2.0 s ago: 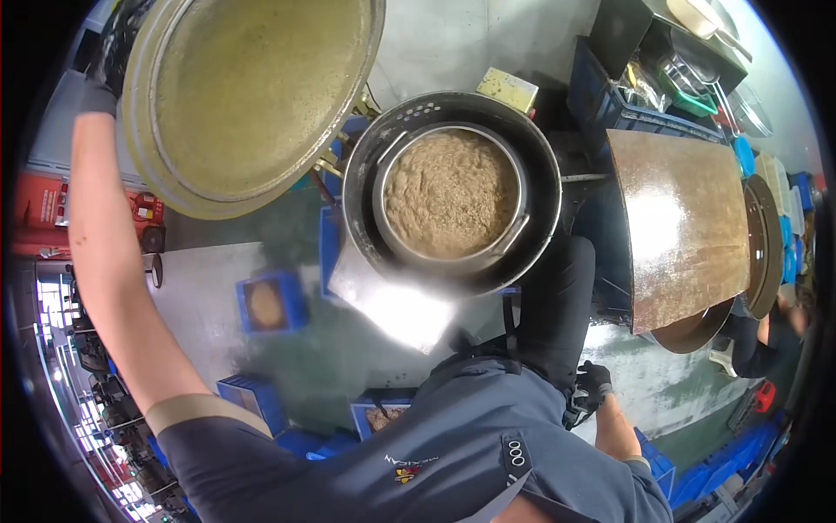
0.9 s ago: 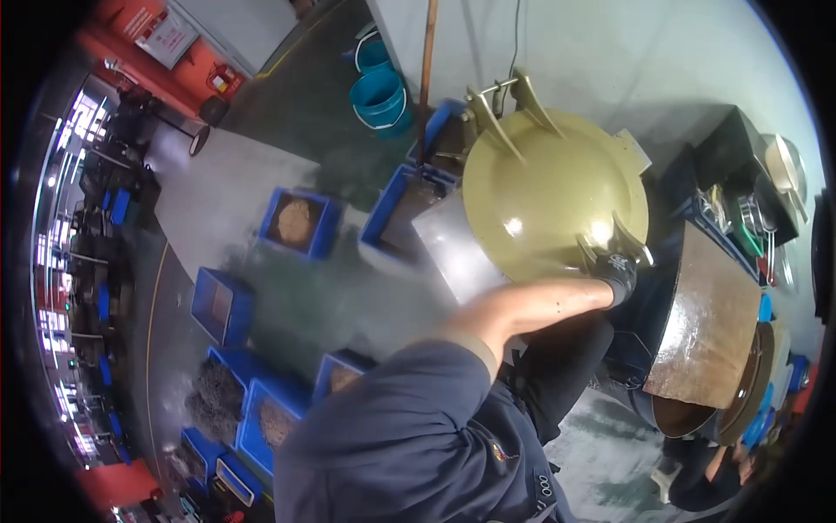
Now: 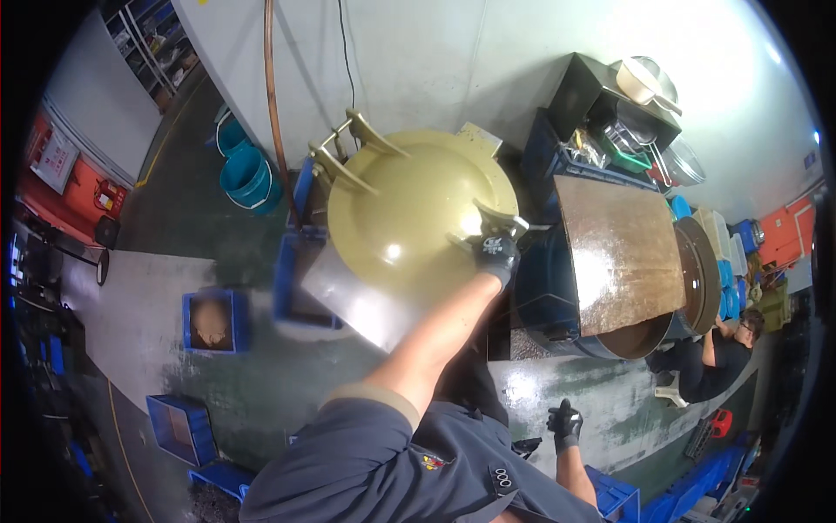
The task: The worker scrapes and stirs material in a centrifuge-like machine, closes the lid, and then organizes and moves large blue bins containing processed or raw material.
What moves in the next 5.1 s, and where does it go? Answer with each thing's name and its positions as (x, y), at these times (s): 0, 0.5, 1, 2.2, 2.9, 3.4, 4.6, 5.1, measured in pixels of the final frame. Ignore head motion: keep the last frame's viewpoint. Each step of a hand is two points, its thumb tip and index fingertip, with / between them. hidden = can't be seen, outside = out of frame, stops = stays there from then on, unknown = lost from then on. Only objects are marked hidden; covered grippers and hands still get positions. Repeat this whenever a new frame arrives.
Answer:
olive-yellow centrifuge lid: (421, 213) (485, 196) (441, 203) (417, 221) (430, 210) (417, 219) (432, 207) (440, 181)
left hand: (504, 239)/(503, 239) (512, 236)/(511, 240) (494, 256)/(486, 249) (503, 265)/(503, 253) (505, 258)/(507, 243) (501, 262)/(501, 250) (509, 258)/(502, 251) (512, 248)/(500, 243)
right hand: (565, 397)/(550, 410) (577, 245)/(574, 237) (538, 127)/(529, 140) (478, 141)/(474, 143) (487, 140)/(488, 143) (472, 145)/(464, 144) (486, 134)/(484, 130) (506, 232)/(509, 229)

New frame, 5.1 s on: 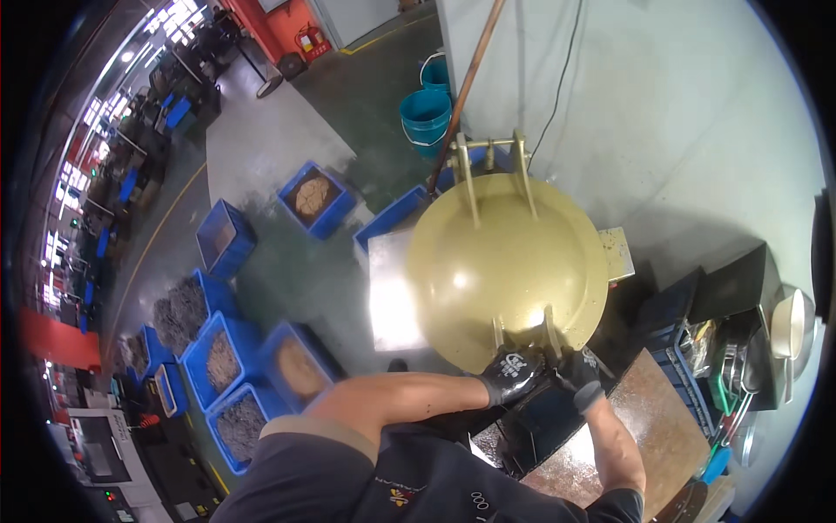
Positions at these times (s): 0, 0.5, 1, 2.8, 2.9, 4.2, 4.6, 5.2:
left hand: (538, 375)/(537, 361) (547, 372)/(549, 363) (552, 366)/(553, 355) (310, 484)/(313, 484) (316, 475)/(322, 475) (241, 295)/(246, 300) (324, 243)/(324, 246) (368, 326)/(366, 323)
right hand: (550, 357)/(558, 356) (559, 352)/(570, 360) (563, 349)/(572, 356) (395, 343)/(396, 354) (403, 347)/(406, 355) (338, 412)/(330, 414) (287, 413)/(286, 410) (229, 322)/(233, 315)

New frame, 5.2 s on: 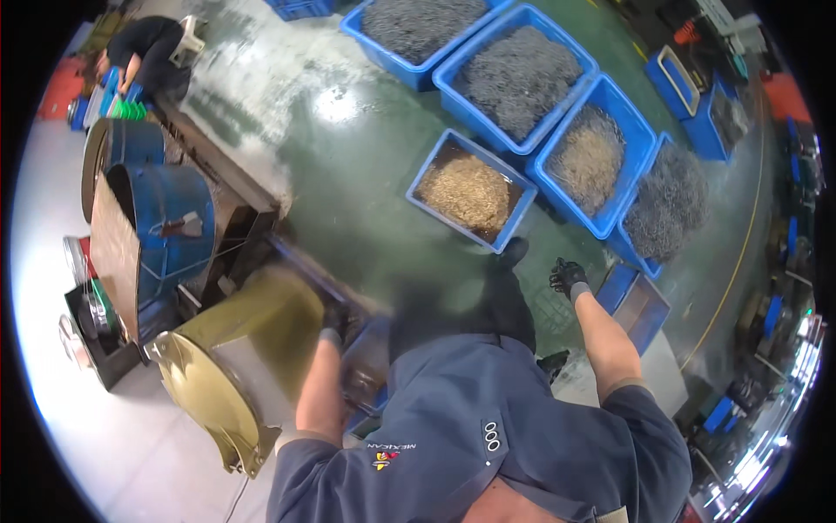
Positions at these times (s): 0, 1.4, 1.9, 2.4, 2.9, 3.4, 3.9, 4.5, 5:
blue bin of coarse brass chips: (470, 191) (436, 159) (386, 103) (363, 87) stops
left hand: (354, 299)/(363, 299) (411, 176)/(409, 189) (354, 126)/(341, 128) (383, 278)/(384, 288) (526, 290)/(536, 287) (579, 302)/(579, 302) (589, 355)/(589, 349) (572, 447)/(572, 442) (515, 471)/(511, 465)
right hand: (568, 262)/(562, 275) (504, 215)/(503, 220) (418, 125)/(421, 129) (412, 145)/(412, 158) (463, 90)/(455, 91) (430, 216)/(432, 208) (446, 336)/(460, 321) (560, 305)/(568, 305) (597, 342)/(597, 346)

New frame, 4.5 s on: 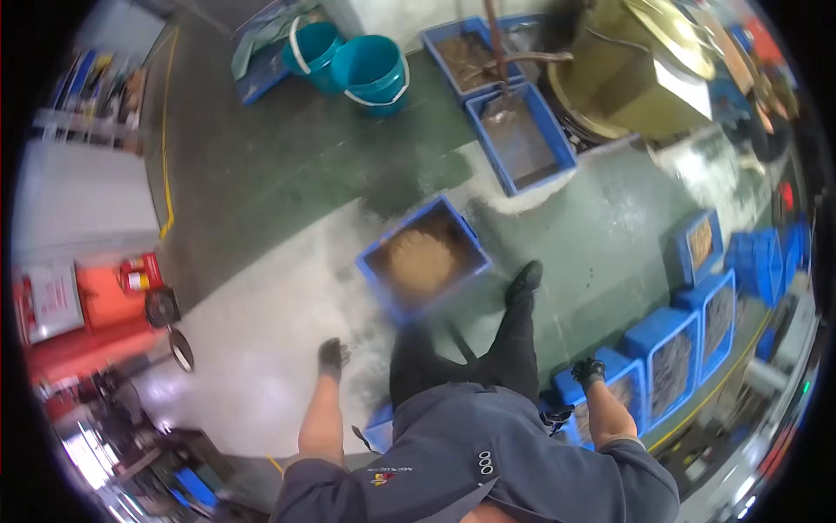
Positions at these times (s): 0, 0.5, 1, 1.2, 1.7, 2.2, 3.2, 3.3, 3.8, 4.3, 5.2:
blue bin of oily brass sludge: (422, 259) (422, 259) (422, 259) (422, 259) (422, 260) (416, 258) (548, 284) (553, 283) (547, 286) (544, 292) (612, 295)
left hand: (328, 346)/(333, 345) (334, 252)/(338, 246) (413, 195)/(419, 200) (421, 192)/(424, 195) (445, 220)/(454, 208) (447, 215)/(449, 208) (569, 236)/(564, 226) (572, 236)/(566, 227) (558, 238)/(550, 228) (557, 230)/(550, 224) (647, 265)/(646, 264)
right hand: (584, 346)/(576, 354) (515, 386)/(511, 387) (531, 378)/(519, 373) (485, 341)/(477, 332) (380, 301)/(372, 295) (386, 305)/(381, 298) (534, 340)/(539, 342) (540, 338)/(547, 339) (536, 345)/(544, 345) (540, 335)/(536, 335) (577, 329)/(577, 329)

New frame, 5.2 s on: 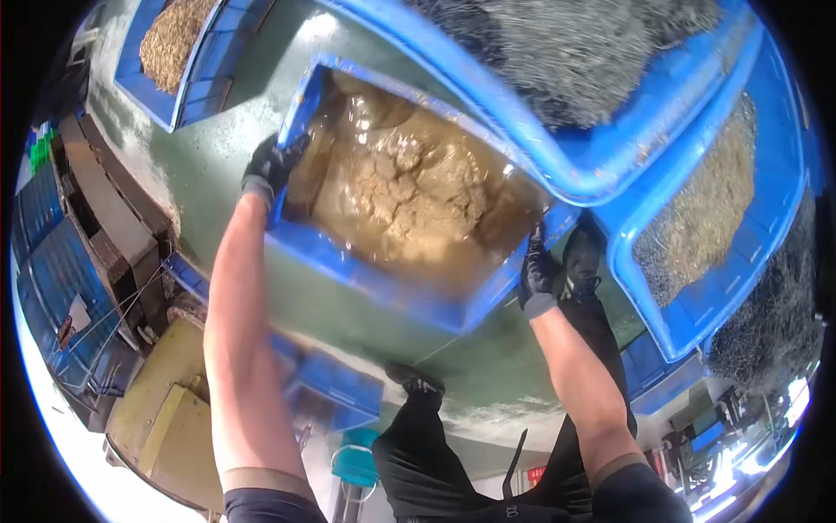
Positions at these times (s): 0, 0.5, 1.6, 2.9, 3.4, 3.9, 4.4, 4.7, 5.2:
blue bin of oily brass sludge: (411, 194) (382, 186) (373, 188) stops
left hand: (284, 152)/(286, 143) (281, 127)/(281, 115) (417, 447)/(414, 432) (438, 468)/(437, 457) (521, 492)/(522, 488) (539, 492)/(541, 486) (514, 464)/(510, 455) (505, 491)/(503, 482) (500, 496)/(502, 491)
right hand: (516, 253)/(517, 231) (519, 219)/(510, 221) unknown

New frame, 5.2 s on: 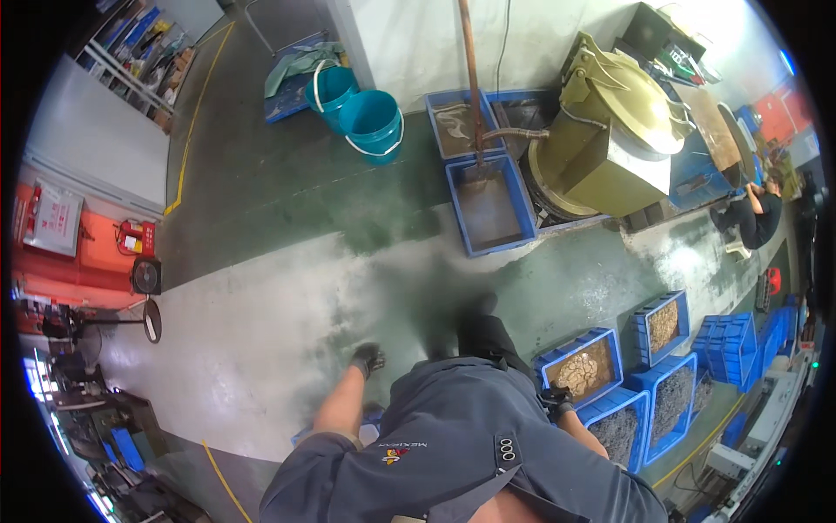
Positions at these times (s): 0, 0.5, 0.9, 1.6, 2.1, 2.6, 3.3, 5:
left hand: (376, 343)/(380, 345) (367, 265)/(373, 266) (373, 220)/(376, 225) (399, 188)/(408, 194) (389, 185)/(398, 189) (395, 176)/(395, 185) (427, 203)/(432, 214) (410, 447)/(406, 444)
right hand: (556, 382)/(549, 383) (562, 290)/(554, 299) (548, 298)/(536, 306) (512, 336)/(505, 337) (518, 331)/(513, 329) (492, 343)/(486, 343) (460, 380)/(451, 378) (526, 232)/(526, 235)

